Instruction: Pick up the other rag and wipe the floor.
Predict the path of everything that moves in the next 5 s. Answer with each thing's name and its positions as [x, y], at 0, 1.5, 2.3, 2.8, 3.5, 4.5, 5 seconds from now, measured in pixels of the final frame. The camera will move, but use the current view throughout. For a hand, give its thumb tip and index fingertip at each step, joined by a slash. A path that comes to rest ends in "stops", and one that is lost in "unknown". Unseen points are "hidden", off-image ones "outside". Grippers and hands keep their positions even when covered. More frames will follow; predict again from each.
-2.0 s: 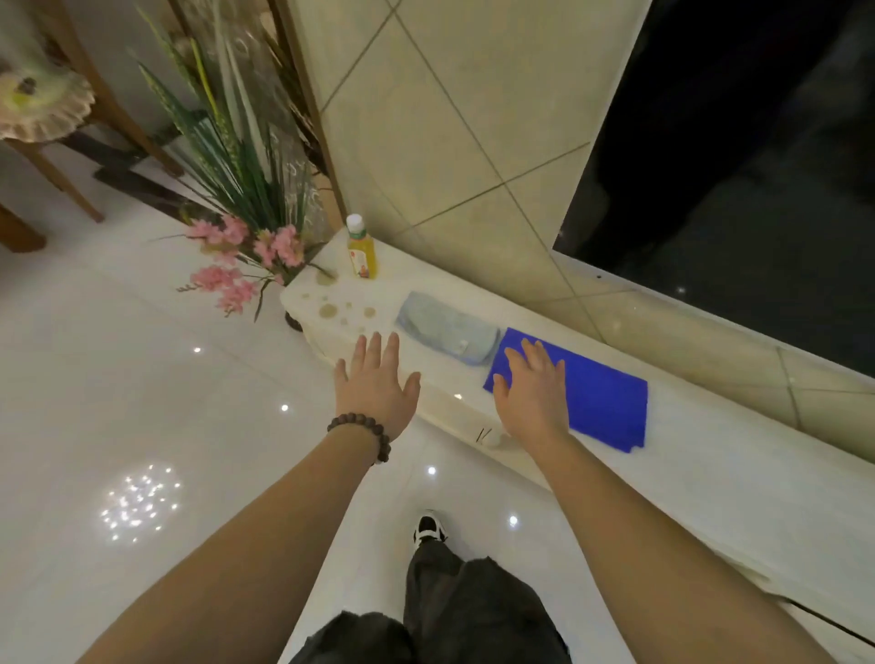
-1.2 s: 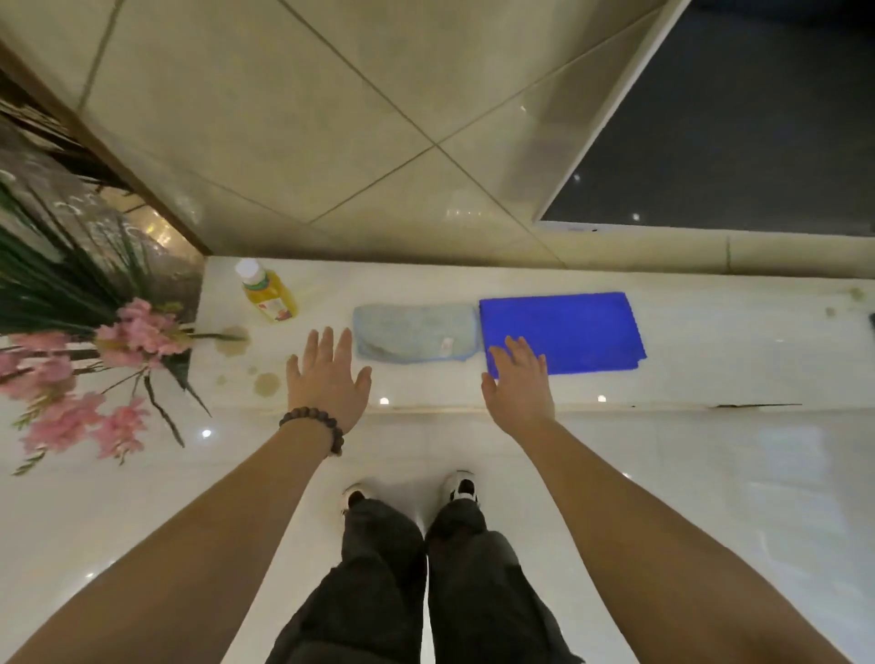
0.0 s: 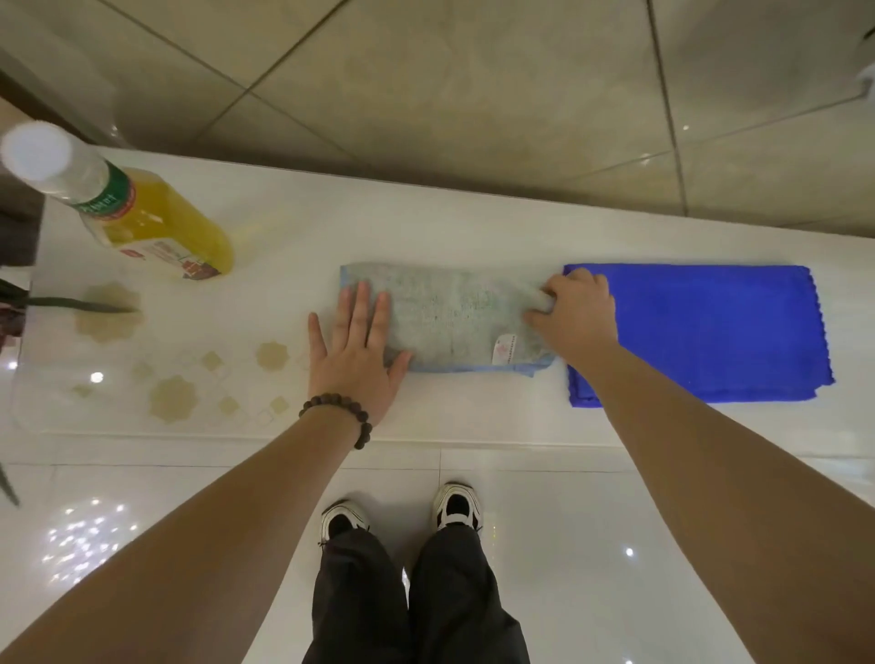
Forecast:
light blue-grey rag: [448, 319] [395, 310] [248, 480] outside outside outside outside
left hand: [406, 343]/[377, 288] [333, 364]/[305, 309] outside outside outside outside outside
right hand: [525, 307]/[546, 293] [346, 319]/[367, 267] [213, 532]/[216, 463] outside outside outside outside

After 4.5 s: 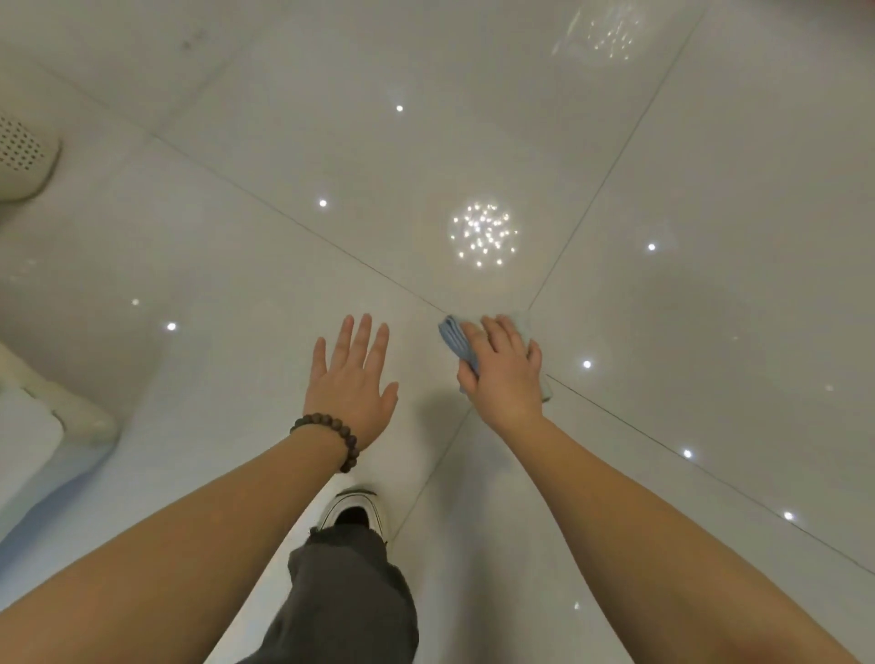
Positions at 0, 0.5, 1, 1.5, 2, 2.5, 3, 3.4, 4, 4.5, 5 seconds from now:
light blue-grey rag: [484, 349] [478, 345] [479, 337] [490, 342] [501, 319] [528, 309] [501, 357] [545, 405] [447, 361] [463, 329] [456, 334]
left hand: [396, 372]/[380, 316] [415, 367]/[403, 320] [433, 331]/[417, 283] [457, 414]/[421, 335] [455, 424]/[422, 335] [457, 422]/[421, 334] [456, 423]/[422, 335] [413, 434]/[400, 333] stops
right hand: [464, 360]/[467, 327] [442, 357]/[456, 318] [449, 353]/[452, 318] [463, 367]/[461, 331] [474, 336]/[475, 304] [500, 313]/[512, 286] [474, 359]/[489, 328] [512, 391]/[542, 372] [423, 371]/[435, 341] [442, 334]/[455, 304] [435, 340]/[448, 309]

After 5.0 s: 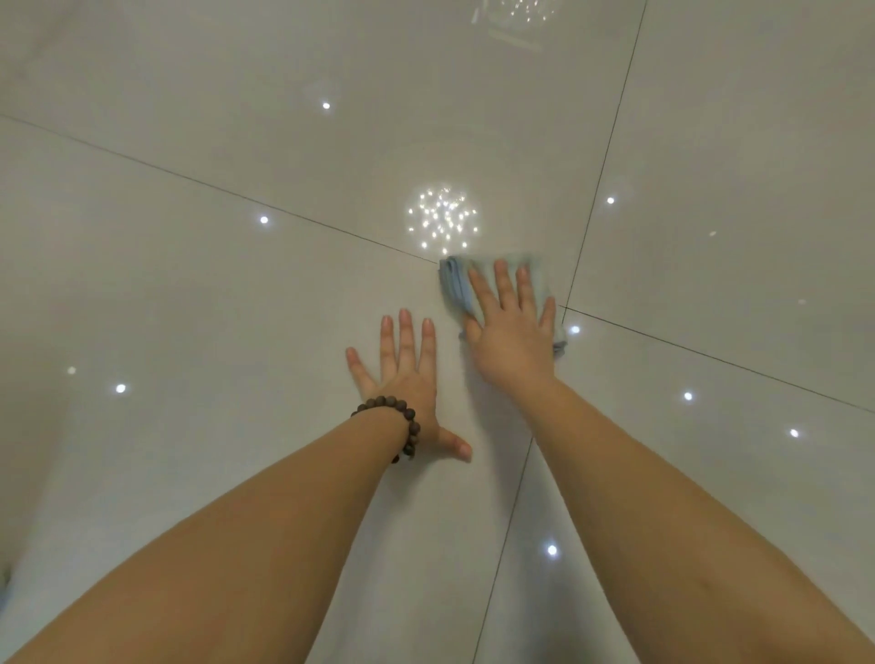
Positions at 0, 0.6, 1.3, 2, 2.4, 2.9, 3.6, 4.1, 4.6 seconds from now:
light blue-grey rag: [499, 300] [529, 336] [703, 358] [679, 219] [769, 213] outside outside outside outside
left hand: [476, 456]/[421, 319] [473, 454]/[423, 316] [618, 371]/[590, 314] [652, 309]/[618, 259] [649, 310]/[616, 259] [668, 314]/[624, 257] [864, 497]/[823, 373] [868, 514]/[823, 372] outside/[826, 370]
right hand: [472, 315]/[479, 267] [499, 353]/[502, 301] [684, 376]/[690, 330] [651, 224]/[669, 186] [723, 209]/[754, 181] outside outside outside outside

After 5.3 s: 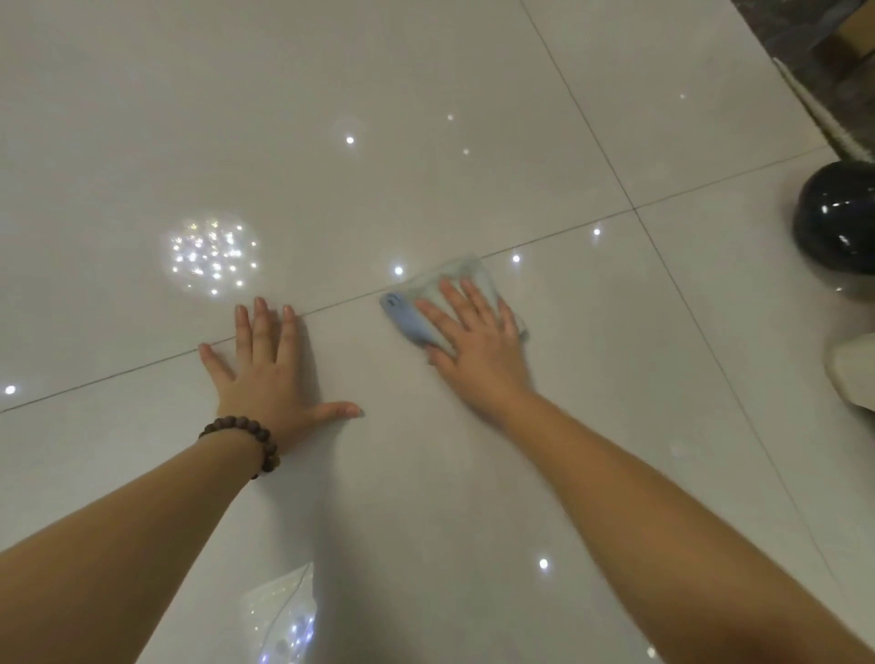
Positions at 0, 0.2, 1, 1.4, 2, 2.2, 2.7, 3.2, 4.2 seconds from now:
light blue-grey rag: [451, 303] [669, 349] [678, 496] [816, 592] [841, 648] [807, 620] [671, 521] [547, 561] outside
left hand: [368, 399]/[285, 305] [392, 456]/[312, 373] [429, 571]/[350, 448] [425, 638]/[367, 511] outside/[434, 586] outside/[438, 595] outside/[443, 597] outside/[441, 600] outside
right hand: [429, 354]/[423, 307] [637, 364]/[668, 333] [636, 496]/[666, 462] [816, 636]/[835, 579] outside/[848, 623] [747, 623]/[791, 581] [656, 552]/[659, 512] [518, 616]/[502, 566] outside

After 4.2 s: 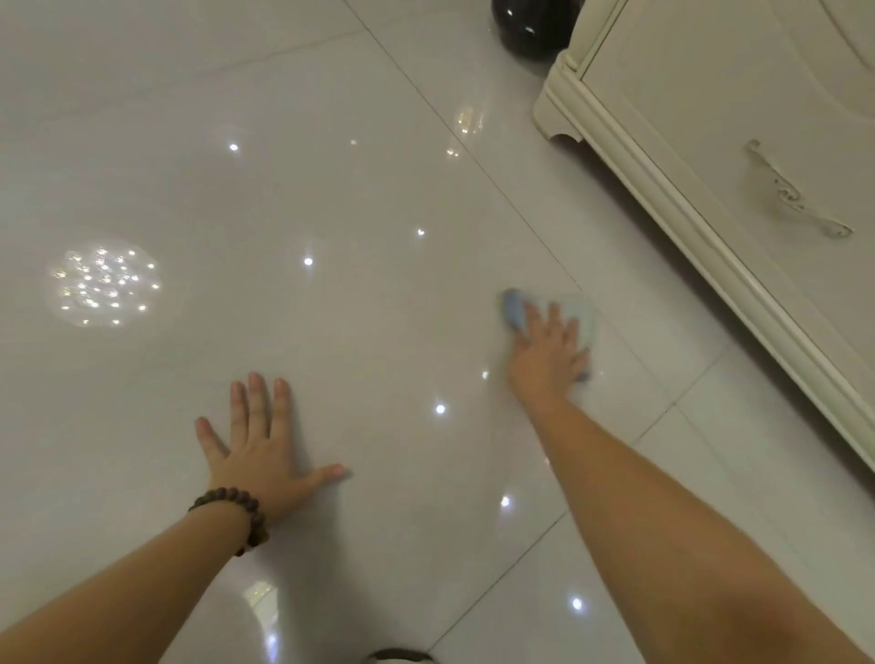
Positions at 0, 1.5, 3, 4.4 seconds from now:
light blue-grey rag: [545, 329] [433, 400] outside outside
left hand: [351, 457]/[270, 378] [347, 498]/[275, 381] outside outside
right hand: [528, 337]/[536, 303] [398, 436]/[401, 399] outside [13, 587]/outside

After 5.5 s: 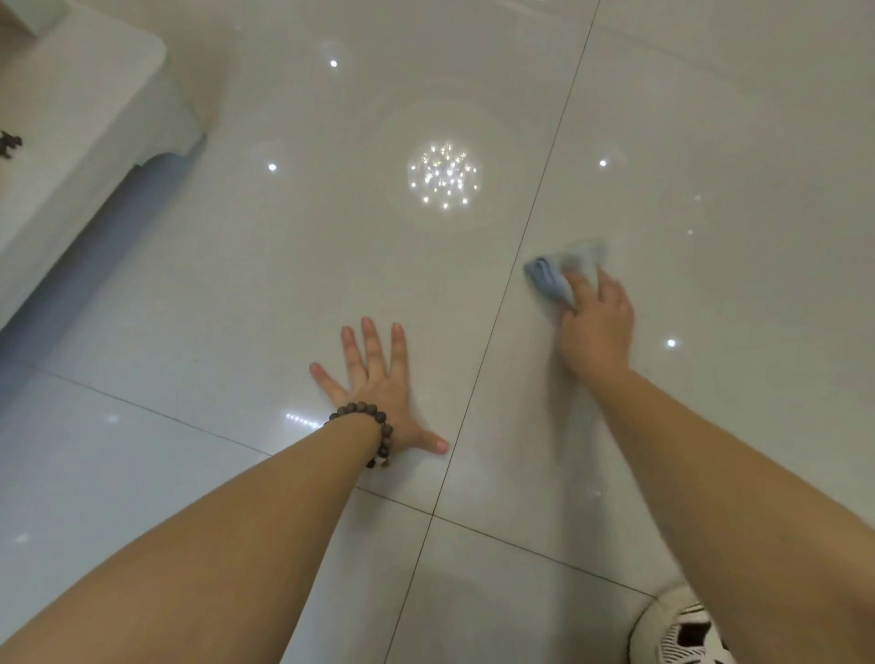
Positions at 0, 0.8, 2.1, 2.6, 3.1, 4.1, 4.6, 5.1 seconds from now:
light blue-grey rag: [567, 272] [443, 361] [417, 311] [405, 395] [586, 498] outside outside outside
left hand: [453, 450]/[391, 324] [451, 447]/[391, 325] [390, 528]/[302, 402] [389, 524]/[300, 402] [387, 536]/[304, 405] outside/[838, 547] outside outside
right hand: [564, 304]/[568, 272] [469, 397]/[440, 369] [389, 327]/[392, 289] [389, 435]/[380, 383] [548, 509]/[575, 467] outside outside outside

